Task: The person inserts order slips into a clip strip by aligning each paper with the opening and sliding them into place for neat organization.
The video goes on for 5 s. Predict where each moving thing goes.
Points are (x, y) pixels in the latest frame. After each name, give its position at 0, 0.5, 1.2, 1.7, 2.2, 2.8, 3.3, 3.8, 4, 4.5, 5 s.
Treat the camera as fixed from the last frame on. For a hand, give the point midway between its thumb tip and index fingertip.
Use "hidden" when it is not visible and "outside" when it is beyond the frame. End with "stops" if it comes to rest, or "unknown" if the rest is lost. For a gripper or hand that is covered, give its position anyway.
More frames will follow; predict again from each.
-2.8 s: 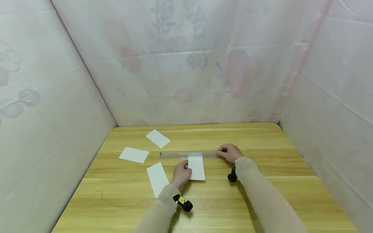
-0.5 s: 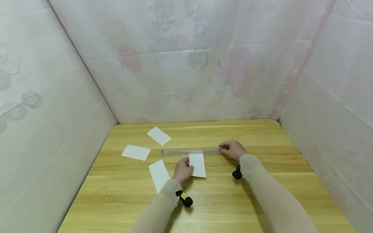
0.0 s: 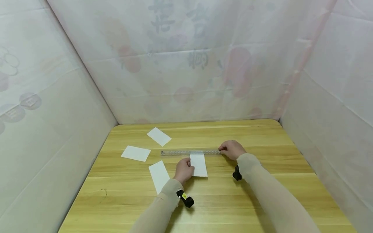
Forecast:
white paper slip: (198, 164) (199, 164) (202, 164) (203, 164) (204, 164) (205, 164) (208, 164) (208, 164) (209, 164) stops
left hand: (195, 169) (198, 168) (200, 164) (201, 165) (203, 164) (204, 164) (206, 164) (207, 164) (208, 164) (209, 163) (211, 163)

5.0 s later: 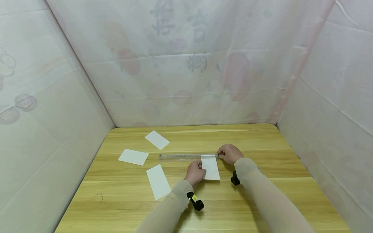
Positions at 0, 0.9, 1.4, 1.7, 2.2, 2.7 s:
left hand: (209, 167) (212, 167) (215, 167) (223, 176) stops

